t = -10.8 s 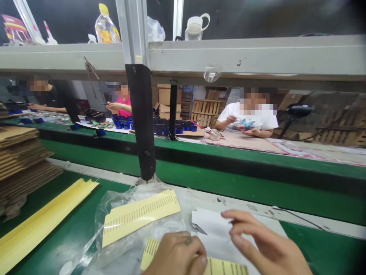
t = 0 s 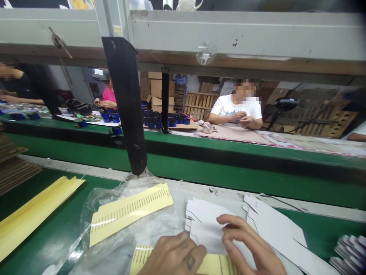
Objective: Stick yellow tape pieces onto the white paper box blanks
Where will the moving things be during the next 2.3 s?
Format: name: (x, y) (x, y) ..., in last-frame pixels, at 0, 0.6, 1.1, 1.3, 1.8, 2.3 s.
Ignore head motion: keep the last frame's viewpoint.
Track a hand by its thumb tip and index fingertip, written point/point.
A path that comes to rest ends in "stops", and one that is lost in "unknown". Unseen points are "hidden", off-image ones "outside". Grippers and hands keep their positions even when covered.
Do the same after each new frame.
left hand: outside/(204, 254) (198, 266)/(197, 257) (198, 268)/(198, 255) (197, 266)/(196, 260) (199, 269)/(197, 259) (199, 269)/(198, 258)
right hand: (224, 235)/(223, 237) (206, 201)/(203, 202) (205, 200)/(202, 201) (205, 201)/(201, 203) (204, 204)/(201, 207) (202, 206)/(199, 209)

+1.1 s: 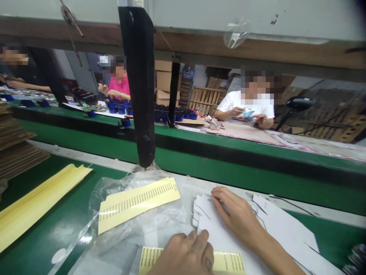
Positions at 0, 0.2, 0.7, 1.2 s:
right hand: (216, 197)/(211, 198) (215, 199)/(211, 200) (214, 201)/(211, 204) (212, 203)/(209, 206)

